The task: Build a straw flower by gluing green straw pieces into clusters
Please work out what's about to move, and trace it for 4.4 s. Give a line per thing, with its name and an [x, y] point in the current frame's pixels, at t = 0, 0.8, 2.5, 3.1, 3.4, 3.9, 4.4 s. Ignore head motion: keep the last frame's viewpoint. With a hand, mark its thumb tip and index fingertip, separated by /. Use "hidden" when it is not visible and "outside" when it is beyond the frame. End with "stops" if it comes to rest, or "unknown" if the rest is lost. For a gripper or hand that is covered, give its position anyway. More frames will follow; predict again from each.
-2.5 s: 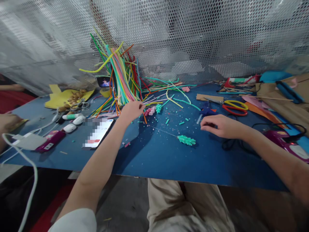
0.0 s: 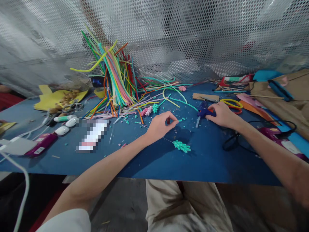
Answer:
green straw flower cluster on wire stem: [182, 146] [182, 146] [182, 146] [182, 146] [182, 146] [182, 146] [188, 133]
blue hot glue gun: [206, 113] [208, 114] [215, 104] [207, 107] stops
short green straw piece: [180, 121] [179, 119] [182, 121] [185, 126] [188, 128] [196, 119] [198, 112]
left hand: [177, 122]/[176, 122] [179, 123]/[178, 124] [180, 124]/[180, 124] [183, 125]/[184, 128] [186, 128]/[185, 130] [173, 148]/[180, 140] [176, 132]/[180, 132]
right hand: [206, 116]/[208, 111] [212, 111]/[206, 126] [207, 108]/[210, 107] [189, 129]/[184, 124] [187, 131]/[186, 129] [199, 122]/[199, 120] [202, 115]/[200, 111]

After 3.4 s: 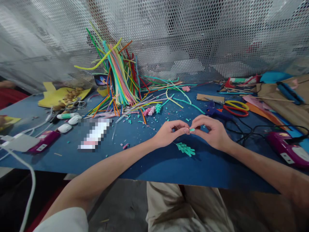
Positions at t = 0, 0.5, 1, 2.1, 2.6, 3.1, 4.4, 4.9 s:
green straw flower cluster on wire stem: [185, 149] [185, 149] [192, 135] [189, 122] [190, 121] [190, 122] [188, 118] [186, 114]
short green straw piece: [192, 130] [201, 121] [203, 113] [198, 123] [200, 122] [198, 123] hidden hidden
left hand: [190, 130]/[189, 132] [176, 150]/[184, 141] [180, 133]/[183, 133] [178, 124]/[180, 121] [178, 123]/[180, 120] [178, 124]/[180, 121] [175, 120]/[175, 122] [173, 118]/[172, 119]
right hand: [191, 133]/[191, 131] [204, 124]/[204, 122] [207, 117]/[206, 113] [203, 126]/[204, 122] [204, 125]/[204, 119] [204, 125]/[202, 121] [208, 117]/[207, 120] [202, 123]/[202, 114]

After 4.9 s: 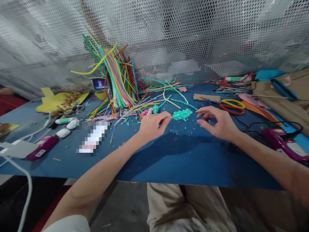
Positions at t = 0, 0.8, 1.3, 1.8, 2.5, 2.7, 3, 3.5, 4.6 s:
green straw flower cluster on wire stem: [182, 115] [167, 102] [182, 119] [184, 123] [185, 123] [185, 122] [185, 123] [185, 125] [180, 113]
scissors with red and yellow handles: [223, 104] [223, 104] [223, 104] [223, 104] [223, 104] [223, 104] [225, 102] hidden [206, 111]
left hand: [170, 119]/[169, 120] [158, 107]/[158, 109] [171, 122]/[170, 123] [174, 126]/[174, 123] [176, 125]/[176, 122] [175, 124]/[176, 121] [176, 126]/[176, 122] [176, 127]/[177, 123] [171, 118]/[171, 116]
right hand: [199, 122]/[198, 114] [201, 121]/[205, 118] [200, 118]/[199, 119] [195, 125]/[194, 125] [221, 104]/[218, 100] [227, 106]/[228, 102] [227, 109]/[229, 106] unknown

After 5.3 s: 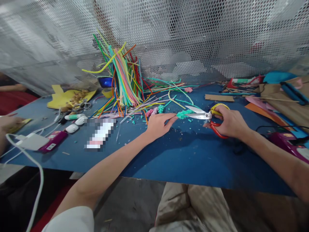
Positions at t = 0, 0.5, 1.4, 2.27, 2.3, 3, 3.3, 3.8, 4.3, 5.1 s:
scissors with red and yellow handles: [210, 116] [211, 115] [214, 116] [210, 118] [211, 118] [210, 119] [210, 119] [210, 119] [210, 120] [225, 102]
right hand: [205, 124]/[213, 114] [206, 123]/[215, 114] [208, 124]/[218, 116] [205, 127]/[217, 120] [205, 127]/[217, 120] [205, 128]/[216, 121] [205, 126]/[216, 121] [205, 126]/[216, 123] [206, 125]/[217, 124] [216, 107]/[227, 108]

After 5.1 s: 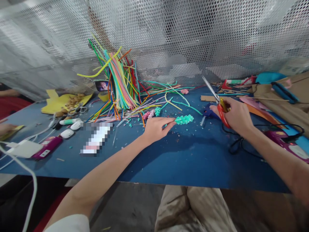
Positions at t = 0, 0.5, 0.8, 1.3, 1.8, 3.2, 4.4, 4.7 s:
green straw flower cluster on wire stem: [184, 120] [185, 124] [185, 124] [185, 122] [186, 123] [188, 137] stops
scissors with red and yellow handles: [219, 103] [231, 101] [236, 103] [237, 106] stops
short green straw piece: hidden hidden hidden hidden hidden hidden [172, 122] [185, 127]
left hand: [175, 124]/[175, 121] [176, 127]/[177, 125] [176, 126]/[177, 125] [176, 125]/[176, 124] [177, 126]/[178, 124] [173, 124]/[172, 125] [170, 122]/[168, 123] [182, 126]/[182, 127]
right hand: [211, 109]/[221, 109] [229, 107]/[244, 102] [233, 105]/[245, 98] [202, 123]/[196, 118] [197, 125]/[194, 124] [206, 115]/[205, 115] [202, 125]/[198, 125] [195, 132]/[189, 124]

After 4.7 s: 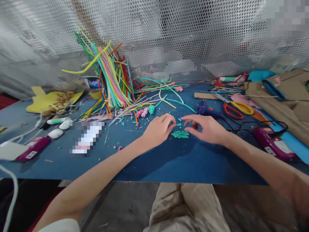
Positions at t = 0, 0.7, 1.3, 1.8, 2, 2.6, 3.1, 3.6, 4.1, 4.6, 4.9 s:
left hand: [175, 124]/[174, 125] [182, 130]/[181, 128] [179, 128]/[175, 127] [177, 127]/[174, 127] stops
right hand: [187, 129]/[182, 122] [188, 129]/[186, 129] [213, 103]/[215, 99] [204, 111]/[202, 108] [192, 131]/[191, 130] [187, 135]/[187, 134] [190, 127]/[191, 127] [190, 134]/[189, 133] [189, 135]/[188, 136] [192, 129]/[192, 130] [195, 122]/[196, 123]

